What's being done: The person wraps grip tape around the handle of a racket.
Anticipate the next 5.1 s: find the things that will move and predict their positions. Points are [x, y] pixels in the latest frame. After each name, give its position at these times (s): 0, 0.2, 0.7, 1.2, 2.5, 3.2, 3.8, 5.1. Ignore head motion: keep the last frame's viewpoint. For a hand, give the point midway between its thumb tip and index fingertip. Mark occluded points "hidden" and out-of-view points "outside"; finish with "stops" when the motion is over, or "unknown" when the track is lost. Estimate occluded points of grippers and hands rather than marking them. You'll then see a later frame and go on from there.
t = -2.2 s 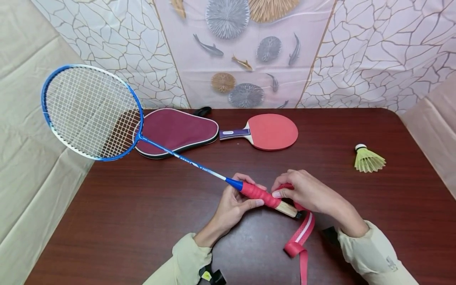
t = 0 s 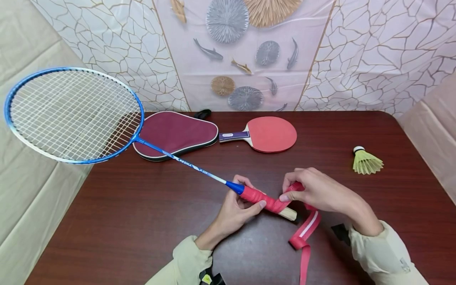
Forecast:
blue and white badminton racket: [162, 152] [162, 154] [163, 153] [160, 157] [175, 145] [169, 146] [168, 147] [166, 150]
red grip tape: [289, 196] [289, 194] [286, 195] [287, 195] [281, 203] [287, 198] stops
right hand: [286, 198] [286, 196] [283, 198] [281, 199] [276, 209] [286, 204] stops

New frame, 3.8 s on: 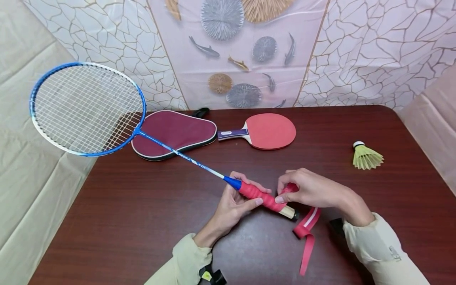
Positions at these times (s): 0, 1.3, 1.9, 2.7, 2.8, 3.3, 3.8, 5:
blue and white badminton racket: [165, 146] [164, 149] [165, 148] [183, 138] [180, 136] [156, 167] [153, 167] [156, 164]
right hand: [283, 199] [286, 201] [281, 203] [286, 208] [287, 208] [283, 204] [292, 196] [285, 201]

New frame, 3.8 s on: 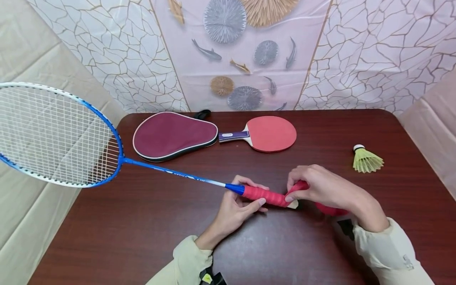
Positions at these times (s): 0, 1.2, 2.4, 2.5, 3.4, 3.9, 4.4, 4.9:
blue and white badminton racket: [155, 168] [158, 164] [164, 156] [162, 157] [165, 150] [165, 152] [168, 146] [168, 144]
red grip tape: [294, 191] [293, 195] [294, 194] [295, 192] [293, 198] [291, 198] stops
right hand: [293, 197] [286, 202] [289, 203] [290, 202] [286, 205] [284, 207] stops

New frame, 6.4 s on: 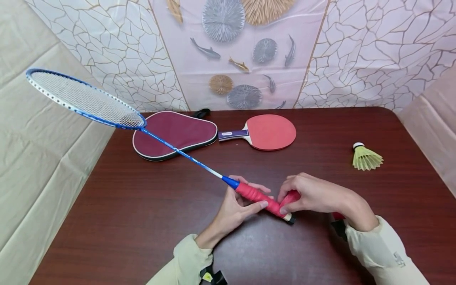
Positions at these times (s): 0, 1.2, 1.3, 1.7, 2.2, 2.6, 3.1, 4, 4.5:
blue and white badminton racket: [167, 144] [167, 136] [167, 133] [165, 140] [159, 143] [156, 146] [155, 150] [150, 154] [152, 140]

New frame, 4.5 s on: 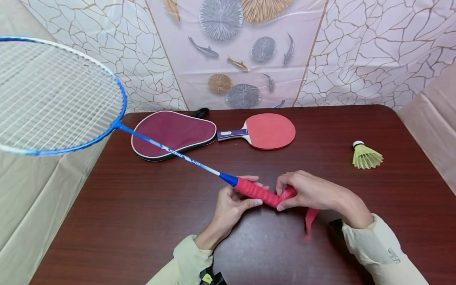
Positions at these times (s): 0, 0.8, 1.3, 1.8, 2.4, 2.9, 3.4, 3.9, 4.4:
blue and white badminton racket: [150, 141] [156, 143] [153, 144] [155, 141] [159, 131] [165, 133] [160, 135] [159, 131] [162, 134]

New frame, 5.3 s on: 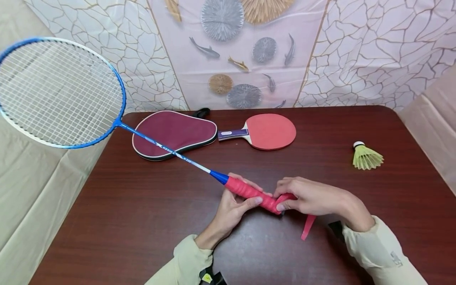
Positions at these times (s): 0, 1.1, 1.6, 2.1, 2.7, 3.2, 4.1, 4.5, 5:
blue and white badminton racket: [148, 139] [148, 129] [145, 134] [154, 124] [147, 140] [135, 156] [146, 129] [148, 145] [141, 147]

